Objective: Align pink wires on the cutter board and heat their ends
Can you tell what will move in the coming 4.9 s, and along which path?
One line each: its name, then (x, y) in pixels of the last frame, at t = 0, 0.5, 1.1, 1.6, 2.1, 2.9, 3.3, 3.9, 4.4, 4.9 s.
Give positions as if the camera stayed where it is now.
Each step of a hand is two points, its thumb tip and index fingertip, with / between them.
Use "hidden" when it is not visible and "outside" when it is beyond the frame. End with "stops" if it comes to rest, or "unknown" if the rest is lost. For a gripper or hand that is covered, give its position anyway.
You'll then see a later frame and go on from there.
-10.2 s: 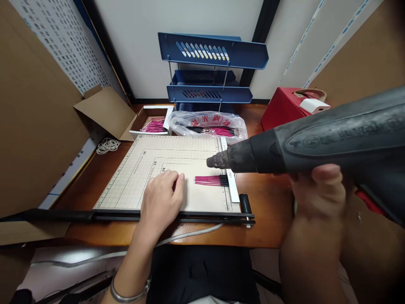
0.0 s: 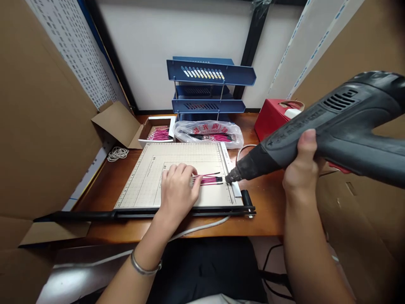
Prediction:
dark gray heat gun: (339, 122) (277, 133) (266, 127) (262, 132) (273, 130) (274, 136) stops
bunch of pink wires with black tips: (206, 179) (206, 179) (206, 179) (209, 180) (211, 183) (212, 184) (212, 186) (206, 179) (168, 145) (162, 129)
left hand: (199, 176)/(195, 179) (265, 183)/(265, 178) (255, 190)/(248, 193) (209, 183)/(204, 181) (208, 184)/(205, 191) (205, 185)/(203, 192) (209, 185)/(204, 189) (195, 180)/(195, 183) (170, 153)/(162, 153) (160, 137)/(158, 134)
right hand: (308, 132)/(304, 120) (311, 120)/(273, 126) (283, 140)/(263, 131) (273, 148)/(257, 135) (276, 148)/(261, 135) (214, 183)/(220, 189) (214, 181)/(218, 190) (219, 188)/(220, 196) (231, 181)/(232, 189) (236, 186)/(238, 196)

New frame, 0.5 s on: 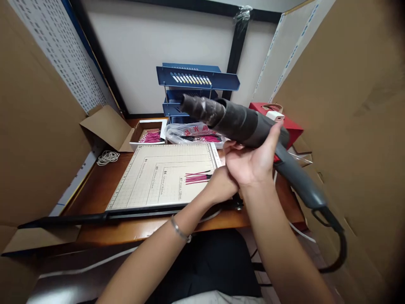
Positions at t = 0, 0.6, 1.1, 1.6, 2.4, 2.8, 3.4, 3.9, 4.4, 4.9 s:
dark gray heat gun: (256, 133) (249, 127) (247, 133) (256, 130) (257, 136) stops
bunch of pink wires with black tips: (197, 177) (197, 177) (200, 179) (202, 181) (203, 183) (203, 184) (197, 178) (160, 148) (153, 132) hidden
left hand: (249, 178)/(250, 173) (240, 184)/(235, 188) (200, 181)/(195, 180) (199, 183)/(196, 189) (196, 183)/(194, 190) (200, 183)/(195, 188) (186, 179)/(187, 183) (162, 155)/(153, 155) (151, 140)/(150, 138) (187, 132)/(188, 132)
right hand: (282, 120)/(251, 126) (264, 139)/(246, 132) (256, 147)/(242, 135) (259, 147)/(246, 136) (205, 182)/(210, 187) (205, 179)/(209, 188) (209, 185)/(211, 193) (220, 178)/(221, 186) (225, 182)/(227, 192) (216, 182)/(215, 186)

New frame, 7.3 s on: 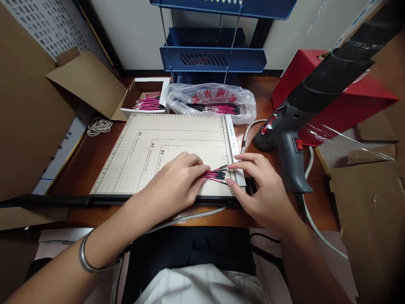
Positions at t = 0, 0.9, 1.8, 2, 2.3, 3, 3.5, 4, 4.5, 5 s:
bunch of pink wires with black tips: (213, 175) (210, 171) (213, 171) (213, 170) (214, 169) (213, 168) (214, 168) (213, 168) (214, 170) (218, 168)
left hand: (206, 176)/(214, 176) (220, 194)/(220, 169) (230, 193)/(216, 163) (230, 198)/(219, 169) (235, 199)/(223, 168) (238, 203)/(227, 173) (237, 201)/(227, 172) (240, 204)/(229, 173) (242, 205)/(230, 172) (240, 195)/(221, 160)
right hand: (231, 179)/(228, 170) (225, 168)/(224, 170) (228, 172)/(227, 174) (229, 170)/(226, 173) (236, 171)/(233, 173) (235, 184)/(232, 176) (236, 178)/(233, 174) (234, 178)/(233, 175) (240, 167)/(236, 158) (231, 161)/(227, 162)

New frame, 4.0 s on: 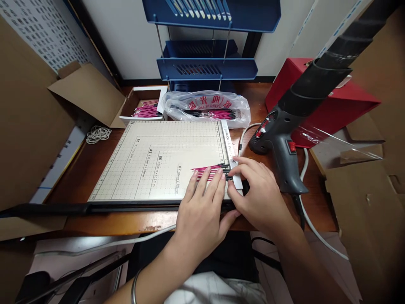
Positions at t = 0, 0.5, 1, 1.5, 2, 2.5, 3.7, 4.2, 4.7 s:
left hand: (238, 208)/(226, 177) (240, 208)/(227, 176) (237, 198)/(218, 164) (234, 186)/(225, 162) (228, 193)/(216, 164) (229, 200)/(219, 173) (224, 192)/(219, 168) (223, 190)/(221, 165) (226, 191)/(222, 169)
right hand: (232, 181)/(230, 178) (237, 170)/(232, 161) (228, 165)/(224, 165) (231, 160)/(225, 157) (227, 166)/(223, 162) (236, 172)/(227, 162) (229, 177)/(226, 172) (229, 174)/(227, 172) (230, 171)/(229, 173)

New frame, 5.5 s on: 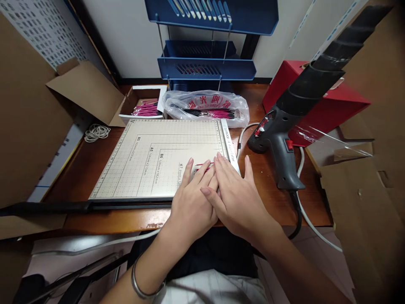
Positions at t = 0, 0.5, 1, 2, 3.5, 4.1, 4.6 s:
bunch of pink wires with black tips: (210, 167) (210, 170) (215, 171) (216, 171) hidden (202, 172) (203, 172)
left hand: (221, 191)/(225, 166) (206, 192)/(208, 170) (215, 189)/(211, 169) (227, 194)/(216, 166) (216, 197)/(219, 166) (202, 176)/(204, 173) (202, 187)/(202, 168)
right hand: (202, 185)/(212, 159) (205, 184)/(213, 159) (226, 166)/(224, 166) (230, 164)/(225, 161) (192, 195)/(209, 159) (194, 195)/(206, 165) (191, 199)/(206, 166)

